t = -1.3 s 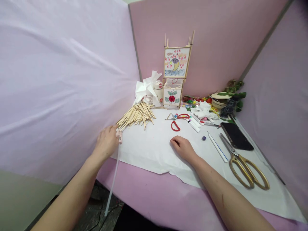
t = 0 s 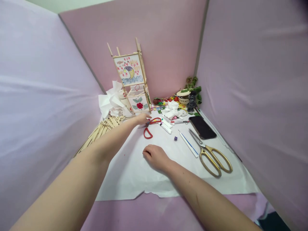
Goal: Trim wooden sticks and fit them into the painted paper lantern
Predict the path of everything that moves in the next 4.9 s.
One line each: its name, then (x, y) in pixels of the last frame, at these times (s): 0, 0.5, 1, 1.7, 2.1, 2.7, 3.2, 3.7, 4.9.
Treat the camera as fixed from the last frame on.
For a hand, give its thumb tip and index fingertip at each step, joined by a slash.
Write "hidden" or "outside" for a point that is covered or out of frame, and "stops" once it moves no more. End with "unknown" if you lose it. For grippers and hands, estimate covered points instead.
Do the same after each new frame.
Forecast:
small purple cube: (176, 138) (176, 138) (176, 138) (176, 138) (176, 138) hidden hidden (157, 116) (157, 115)
left hand: (149, 121)/(152, 119) (163, 112)/(163, 112) (186, 116)/(187, 116) (184, 118)/(185, 118) (180, 114)/(180, 115) (165, 157)/(168, 157) (175, 152)/(179, 152) (175, 155)/(180, 154) (176, 156)/(181, 155)
right hand: (146, 153)/(144, 157) (145, 152)/(144, 155) (145, 150)/(146, 155) (145, 150)/(146, 155) (145, 151)/(144, 154) (163, 137)/(161, 130) (171, 123)/(169, 122) (156, 114)/(156, 115) (166, 107)/(164, 108)

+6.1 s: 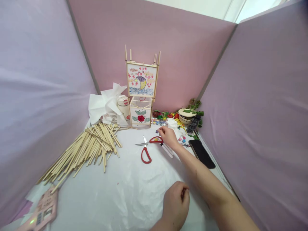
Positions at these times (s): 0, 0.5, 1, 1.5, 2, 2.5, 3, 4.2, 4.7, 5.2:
white markers: (167, 150) (166, 143) hidden hidden hidden hidden hidden (172, 139) stops
left hand: (184, 192)/(189, 192) (184, 194)/(188, 197) (185, 192)/(189, 192) (184, 193)/(185, 185) (184, 195)/(188, 186) (185, 196)/(190, 193) (185, 196)/(190, 192) (180, 185)/(182, 191) (180, 192)/(182, 197) unknown
right hand: (159, 130)/(159, 130) (165, 149)/(163, 151) (167, 143)/(169, 138) (160, 138)/(159, 137) (158, 127)/(158, 124) (157, 131)/(156, 130) (161, 122)/(159, 122) (162, 150)/(160, 154) (159, 161)/(159, 164) (179, 181)/(171, 180)

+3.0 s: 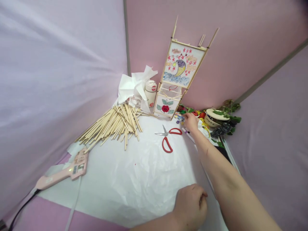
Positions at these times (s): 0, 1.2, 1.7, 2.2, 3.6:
left hand: (201, 200)/(208, 199) (200, 187)/(200, 194) (198, 194)/(200, 200) unknown
right hand: (184, 117)/(182, 116) (185, 146)/(180, 149) (179, 156)/(178, 158) (202, 184)/(191, 179) (183, 195)/(185, 174)

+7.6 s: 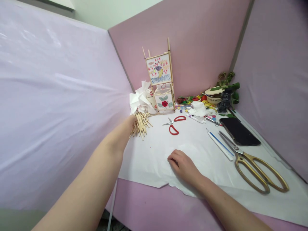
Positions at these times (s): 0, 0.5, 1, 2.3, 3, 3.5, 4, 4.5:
small bundle of wooden sticks: hidden (151, 128) (171, 123) (180, 136) (181, 137) (181, 137) (182, 126) (181, 127)
right hand: (172, 159)/(169, 164) (173, 157)/(169, 157) (182, 139)/(182, 134) (180, 133)/(178, 132) (182, 134)/(179, 132) (182, 134)/(179, 131) (179, 136)/(176, 126) (178, 134)/(174, 134)

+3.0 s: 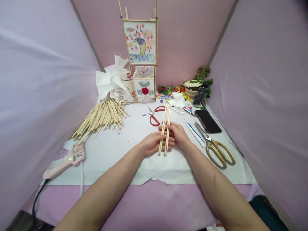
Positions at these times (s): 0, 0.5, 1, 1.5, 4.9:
small bundle of wooden sticks: (165, 130) (165, 130) (167, 118) (166, 119) (158, 118)
left hand: (168, 136)/(171, 135) (168, 137)/(171, 138) (169, 134)/(172, 134) (168, 135)/(170, 137) (166, 130)/(165, 129)
right hand: (166, 127)/(162, 124) (165, 127)/(162, 124) (165, 130)/(162, 119) (164, 128)/(159, 128) (266, 203)/(260, 207)

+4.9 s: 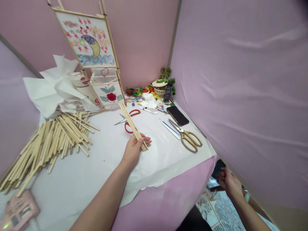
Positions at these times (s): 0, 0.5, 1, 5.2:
small bundle of wooden sticks: (134, 126) (134, 127) (129, 128) (127, 128)
pruning shears with red and cream handles: hidden hidden (190, 166) (163, 130)
left hand: (145, 137)/(143, 136) (145, 138)/(143, 136) (141, 137)/(140, 136) (139, 135)/(137, 135)

